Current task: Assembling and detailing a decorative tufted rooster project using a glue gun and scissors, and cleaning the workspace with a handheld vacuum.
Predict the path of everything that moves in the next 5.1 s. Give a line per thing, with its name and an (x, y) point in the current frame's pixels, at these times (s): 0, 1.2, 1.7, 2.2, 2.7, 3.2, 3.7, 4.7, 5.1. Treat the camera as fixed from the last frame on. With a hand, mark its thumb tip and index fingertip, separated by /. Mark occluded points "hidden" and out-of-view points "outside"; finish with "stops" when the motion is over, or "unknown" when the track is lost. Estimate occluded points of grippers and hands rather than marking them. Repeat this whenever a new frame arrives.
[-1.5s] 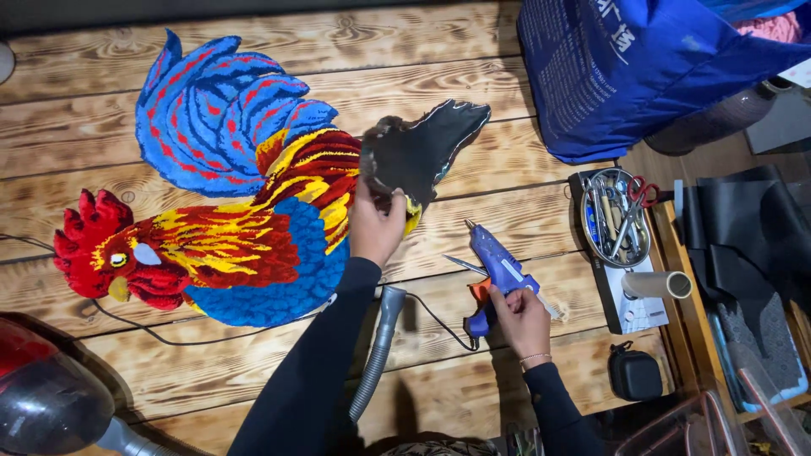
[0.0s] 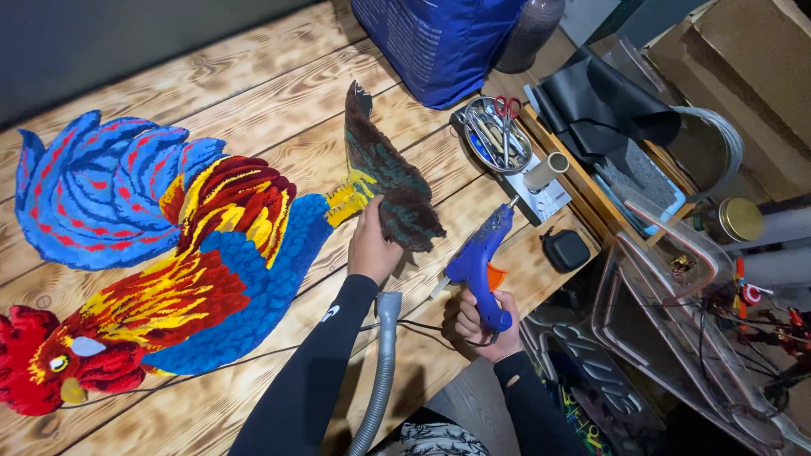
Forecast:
tufted rooster rug: (234, 257) (238, 260) (238, 260) (238, 260) (255, 266) (258, 257) (248, 264) stops
small silver scissors: hidden hidden hidden hidden hidden hidden hidden (451, 263) (442, 278)
left hand: (403, 234)/(379, 194) (395, 285)/(391, 278) (364, 271)/(360, 269) (365, 283)/(359, 283) (365, 290)/(360, 288) (394, 213)/(412, 206) (396, 233)/(409, 228) (383, 236)/(382, 238) (391, 223)/(388, 233)
right hand: (495, 290)/(476, 303) (498, 264)/(490, 269) (456, 240)/(446, 226) (391, 275)/(391, 268) (431, 232)/(444, 202) (435, 173)/(421, 180) (443, 225)/(444, 222) (468, 282)/(472, 286) (454, 292)/(456, 297)

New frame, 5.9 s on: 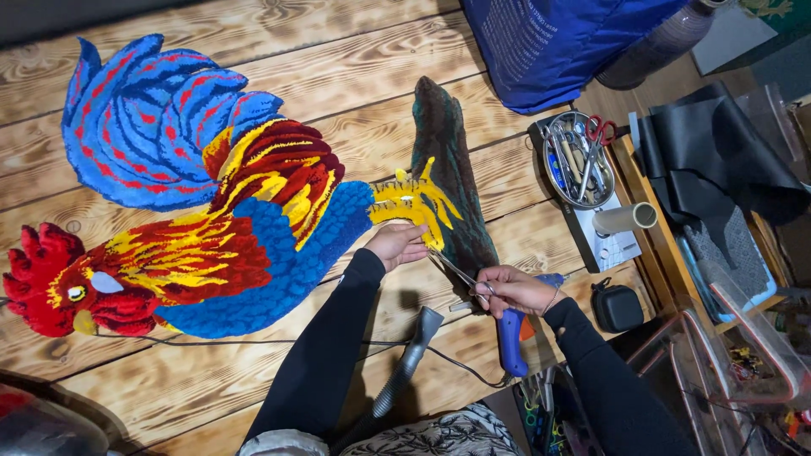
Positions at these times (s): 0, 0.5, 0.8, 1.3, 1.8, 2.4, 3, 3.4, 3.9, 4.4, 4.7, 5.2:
small silver scissors: (465, 276) (464, 273) (462, 271) (461, 271) (460, 272) (455, 272) (449, 273) (447, 273) (442, 273) (441, 272) (439, 271) (463, 263)
left hand: (424, 227)/(429, 231) (423, 228)/(430, 233) (421, 227)/(430, 231) (422, 226)/(429, 232) (421, 225)/(429, 231) (419, 225)/(426, 230) (416, 219)/(423, 229) (407, 214)/(424, 228) (398, 209)/(418, 228) (396, 208)/(420, 228) (394, 207)/(419, 226) (377, 226)/(406, 246)
right hand: (481, 286)/(484, 294) (476, 284)/(478, 289) (476, 285)/(476, 287) (476, 287)/(472, 287) (473, 288)/(477, 292) (462, 286)/(465, 289) (459, 292)/(462, 296) (453, 287)/(457, 292) (447, 285)/(450, 289) (446, 291)/(452, 294) (442, 293)/(450, 295) (467, 292)/(481, 289)

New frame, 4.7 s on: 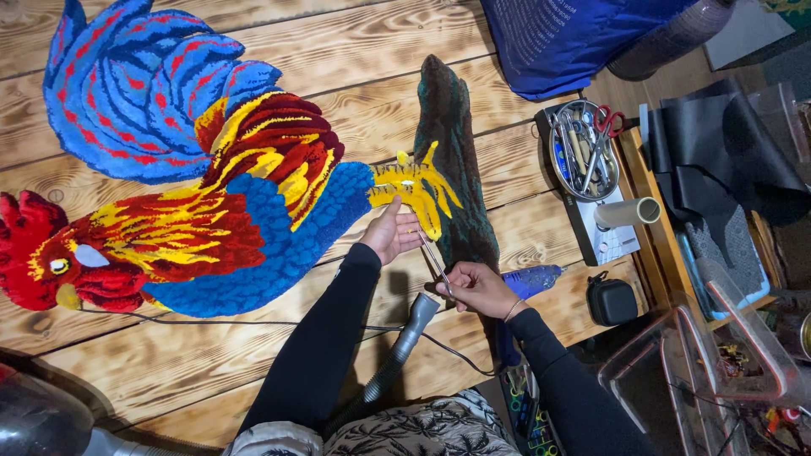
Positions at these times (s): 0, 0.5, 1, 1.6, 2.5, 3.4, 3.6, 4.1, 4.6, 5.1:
small silver scissors: (438, 265) (463, 257) (464, 246) (468, 235) stops
red handheld vacuum with hose: (30, 409) (30, 409) (30, 409) outside (7, 372) (95, 376) (144, 382) (141, 390) (145, 381) (118, 387)
left hand: (396, 197)/(420, 218) (377, 216)/(406, 238) (385, 260)/(403, 256) (363, 266)/(380, 269) outside (22, 413)/(8, 407) (93, 418)/(77, 402) (91, 429)/(67, 408) (98, 412)/(69, 403) (67, 398)/(41, 410)
right hand: (441, 288)/(449, 290) (467, 288)/(481, 286) (471, 275)/(477, 260) (418, 322)/(443, 332) (410, 292)/(393, 302) (413, 290)/(407, 302) (413, 289)/(407, 303) (407, 284)/(402, 299) (408, 271)/(405, 287) (426, 259)/(424, 277)

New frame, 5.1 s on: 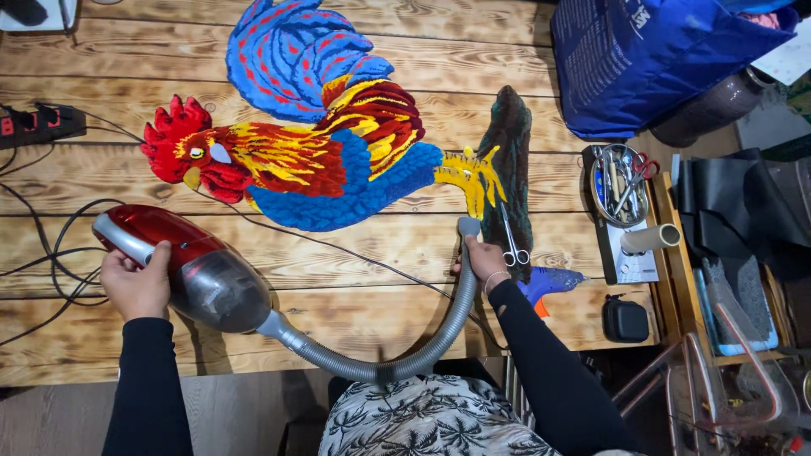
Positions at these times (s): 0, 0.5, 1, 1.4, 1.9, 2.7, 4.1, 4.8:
red handheld vacuum with hose: (188, 269) (202, 269) (222, 246) (199, 243) (214, 227) (221, 229) (236, 234) (225, 236)
left hand: (165, 244)/(144, 247) (162, 238)/(122, 242) (216, 218)/(143, 206) (426, 181)/(410, 153) (495, 198)/(492, 166) (464, 192)/(465, 159) (225, 203)/(208, 200) (177, 244)/(171, 238)
right hand: (470, 234)/(464, 251) (479, 247)/(471, 265) (483, 226)/(477, 243) (477, 212)/(478, 231) (538, 181)/(529, 194) (490, 206)/(493, 210) (450, 208)/(454, 200) (442, 228)/(440, 213)

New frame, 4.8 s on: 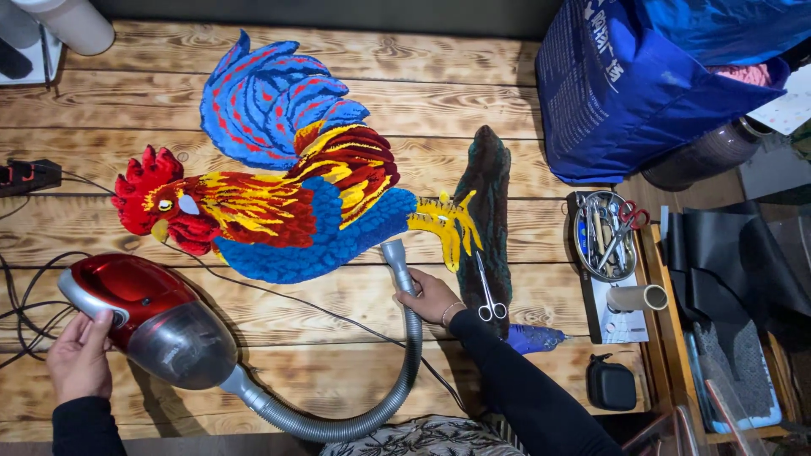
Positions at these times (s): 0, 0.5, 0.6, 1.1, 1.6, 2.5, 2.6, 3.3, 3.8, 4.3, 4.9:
small silver scissors: (487, 293) (483, 275) (483, 272) (527, 262) (550, 313) (416, 292) (414, 302) (460, 253) (523, 213) (550, 217) (580, 215)
red handheld vacuum with hose: (150, 319) (130, 334) (134, 329) (139, 321) (156, 320) (158, 325) (151, 319) (95, 332) stops
left hand: (108, 318)/(104, 310) (78, 329)/(81, 331) (75, 324)/(46, 325) (417, 284)/(395, 266) (422, 316)/(405, 287) (221, 329)/(101, 351) (209, 334)/(89, 341) (229, 287)/(194, 273) (419, 242)/(420, 252) (319, 257)/(330, 268) (295, 262)/(293, 273)
right hand: (397, 297)/(399, 277) (451, 274)/(461, 262) (474, 278)/(486, 269) (521, 272)/(515, 270) (527, 316)/(523, 318) (400, 305)/(401, 285) (399, 309)/(400, 290) (456, 263)/(455, 266) (510, 225)/(511, 235) (507, 221)/(532, 227) (524, 223)/(555, 230)

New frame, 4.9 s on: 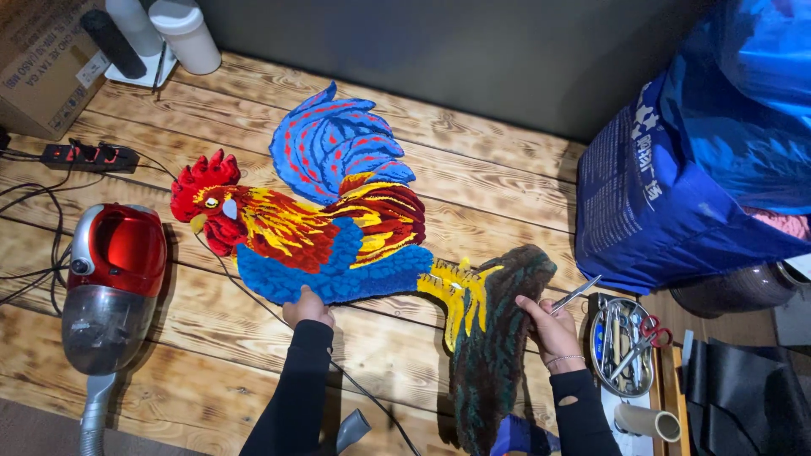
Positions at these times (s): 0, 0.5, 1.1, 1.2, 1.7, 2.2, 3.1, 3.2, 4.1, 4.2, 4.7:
tufted rooster rug: (345, 243) (350, 247) (351, 264) (355, 264) (377, 208) (336, 242) (330, 241) (330, 244) (333, 256) (334, 253) (333, 248)
small silver scissors: (568, 299) (551, 365) (583, 360) (583, 363) (524, 402) (471, 414) (433, 377) (437, 366) (384, 339) (383, 340) (380, 328)
left hand: (305, 283)/(300, 294) (297, 269)/(277, 272) (328, 258)/(321, 247) (340, 251)/(334, 238) (347, 184)/(350, 169) (292, 225)/(279, 214) (335, 341)/(325, 342) (340, 350)/(324, 346) (355, 390)/(329, 357) (359, 393)/(324, 356) (360, 392)/(324, 346)
right hand: (520, 300)/(548, 314) (495, 364)/(523, 383) (532, 357)/(555, 374) (531, 356)/(555, 377) (474, 385)/(493, 408) (425, 396)/(442, 423) (407, 394)/(418, 407) (419, 381)/(432, 391) (385, 357)/(393, 352) (383, 358)/(388, 351) (375, 358)/(377, 345)

